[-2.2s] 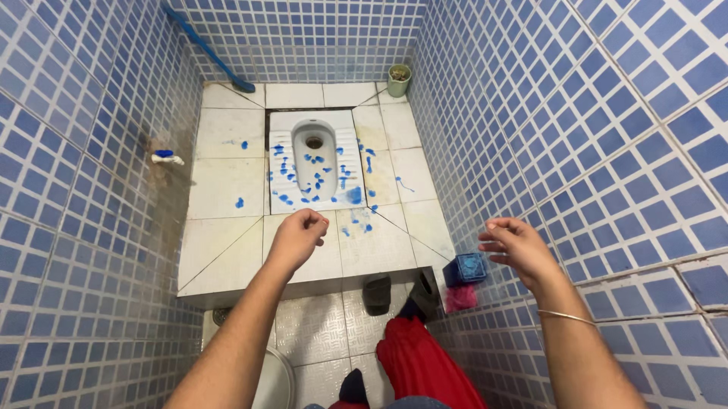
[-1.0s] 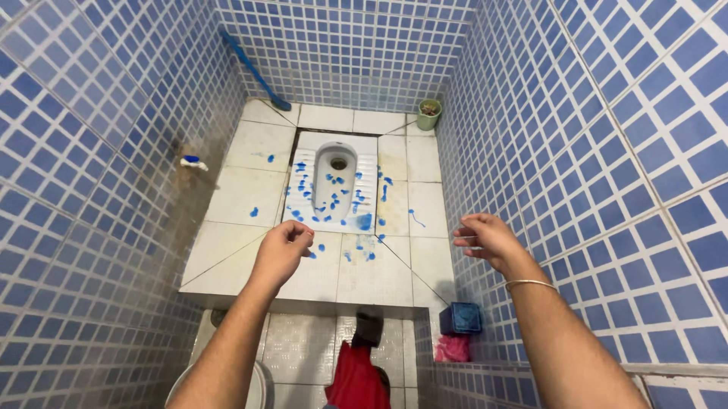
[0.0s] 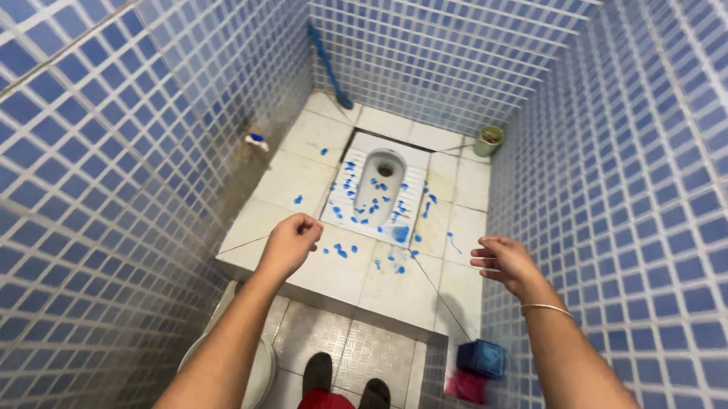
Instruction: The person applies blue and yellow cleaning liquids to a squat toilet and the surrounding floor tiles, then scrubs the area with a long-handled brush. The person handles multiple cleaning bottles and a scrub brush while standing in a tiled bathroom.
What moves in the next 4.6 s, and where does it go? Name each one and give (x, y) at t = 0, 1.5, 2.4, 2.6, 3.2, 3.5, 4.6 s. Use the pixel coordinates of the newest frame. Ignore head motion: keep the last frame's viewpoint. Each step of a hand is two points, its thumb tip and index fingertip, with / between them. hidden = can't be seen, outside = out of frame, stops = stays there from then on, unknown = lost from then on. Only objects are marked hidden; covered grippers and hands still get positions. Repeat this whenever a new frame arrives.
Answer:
left hand: (320, 228)/(318, 233) (225, 162)/(226, 166) (186, 132)/(190, 136) (196, 123)/(201, 127) (250, 99)/(252, 104) (274, 74)/(274, 79) (289, 43)/(289, 47)
right hand: (484, 239)/(480, 242) (384, 162)/(384, 168) (349, 122)/(353, 128) (353, 119)/(355, 126) (336, 93)/(339, 98) (331, 71)/(334, 74) (302, 35)/(307, 24)

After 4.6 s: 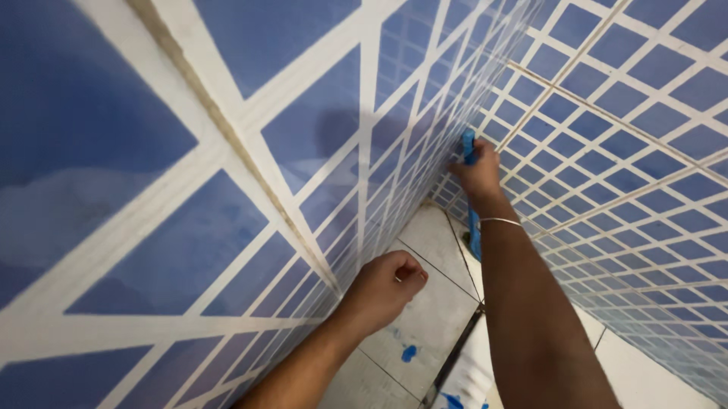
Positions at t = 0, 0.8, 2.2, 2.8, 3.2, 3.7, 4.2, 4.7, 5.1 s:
blue long-handled scrub brush: (473, 202) (470, 243) outside outside outside outside outside outside outside
left hand: (424, 275)/(420, 278) (431, 343)/(430, 346) outside outside outside outside outside outside outside
right hand: (450, 164)/(469, 143) (447, 251)/(451, 255) outside outside outside outside outside outside outside

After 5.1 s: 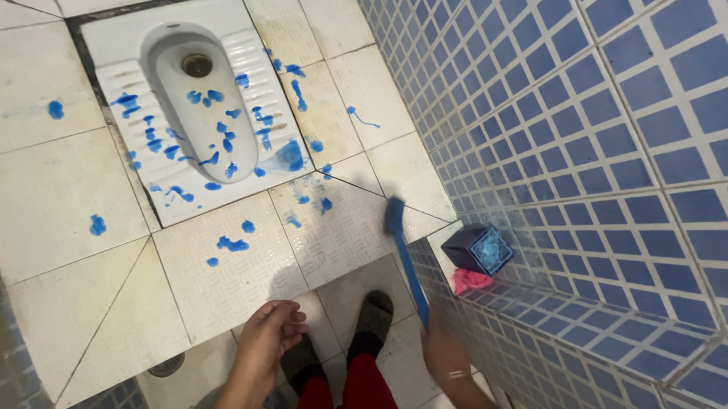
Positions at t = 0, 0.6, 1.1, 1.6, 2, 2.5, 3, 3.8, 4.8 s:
blue long-handled scrub brush: (409, 270) (454, 271) (444, 250) (407, 209) (428, 247) (449, 249) (459, 246) (446, 217) (417, 220)
left hand: (287, 304)/(298, 309) (282, 311)/(291, 315) (278, 315)/(288, 318) (276, 317)/(286, 320) (273, 312)/(283, 315) (277, 307)/(287, 309) (277, 306)/(288, 309) (277, 311)/(289, 313) (283, 303)/(293, 306)
right hand: (429, 330)/(438, 313) (458, 329)/(468, 314) (455, 308)/(464, 295) (427, 265)/(434, 247) (446, 301)/(451, 279) (460, 305)/(471, 281) (480, 302)/(488, 278) (459, 266)/(468, 244) (446, 270)/(447, 257)

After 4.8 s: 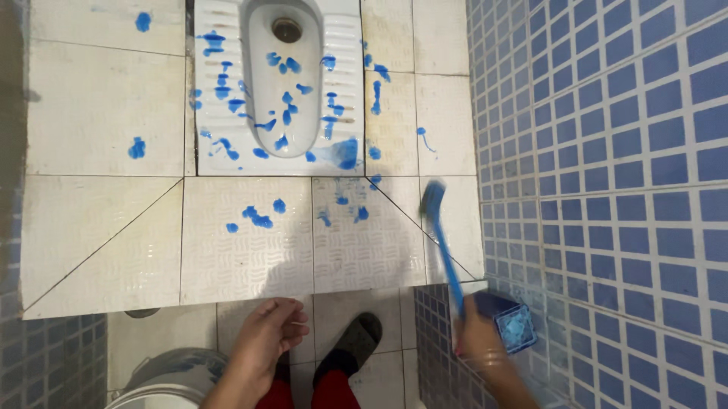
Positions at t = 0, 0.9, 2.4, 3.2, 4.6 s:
blue long-handled scrub brush: (446, 258) (449, 180) (439, 220) (453, 158) (423, 175)
left hand: (291, 303)/(299, 309) (284, 281)/(293, 283) (289, 244)/(299, 249) (271, 212)/(281, 220) (281, 229)/(291, 235)
right hand: (459, 321)/(464, 307) (457, 228)/(467, 223) (452, 280)/(463, 256) (452, 209)/(467, 204) (436, 238)/(444, 228)

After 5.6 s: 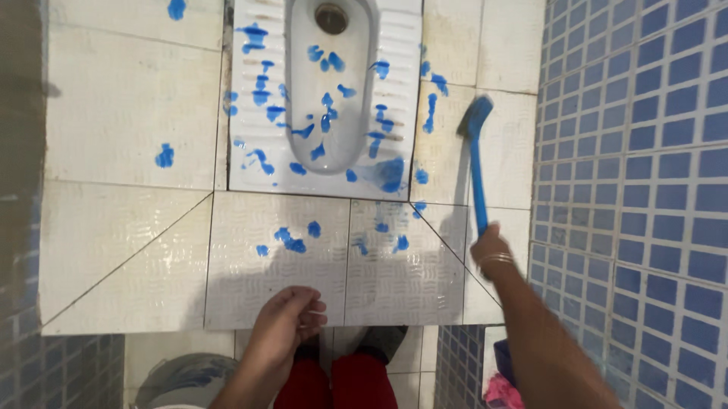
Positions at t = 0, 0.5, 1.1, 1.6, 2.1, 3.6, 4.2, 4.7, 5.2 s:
blue long-handled scrub brush: (477, 173) (458, 199) (454, 165) (437, 185) (437, 190) (441, 251) (436, 240) stops
left hand: (306, 296)/(317, 301) (306, 289)/(318, 296) (304, 293)/(315, 297) (302, 291)/(313, 294) (300, 285)/(310, 290) (306, 278)/(315, 283) (307, 279)/(316, 284) (305, 278)/(316, 281) (304, 284)/(314, 288)
right hand: (483, 240)/(493, 239) (473, 275)/(483, 261) (470, 241)/(476, 240) (454, 258)/(466, 247) (456, 263)/(467, 250) (456, 326)/(466, 314) (452, 320)/(467, 301) stops

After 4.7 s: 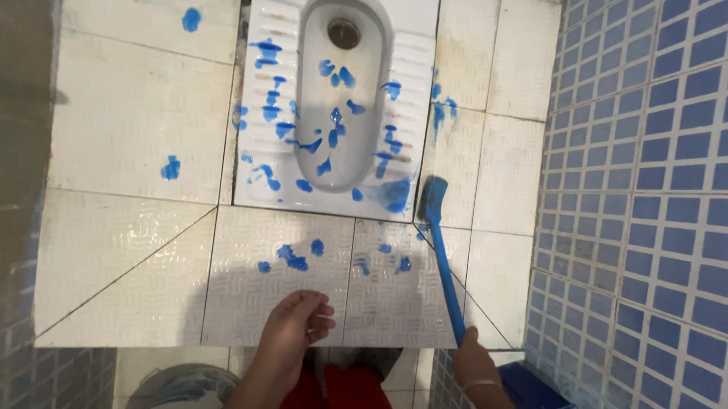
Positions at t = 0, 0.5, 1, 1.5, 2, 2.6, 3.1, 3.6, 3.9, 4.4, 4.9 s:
blue long-handled scrub brush: (444, 265) (445, 259) (453, 233) (469, 219) (484, 213) (470, 261) (463, 346) (450, 349) outside (422, 403) outside
left hand: (314, 297)/(324, 301) (313, 303)/(323, 308) (309, 303)/(319, 310) (312, 310)/(322, 317) (307, 323)/(317, 329) (295, 345)/(304, 351) outside outside outside outside outside
right hand: (460, 342)/(470, 325) (457, 343)/(468, 327) (472, 312)/(481, 298) (477, 299)/(484, 296) (486, 292)/(491, 289) (471, 355)/(476, 353) (473, 407)/(477, 397) outside outside outside outside

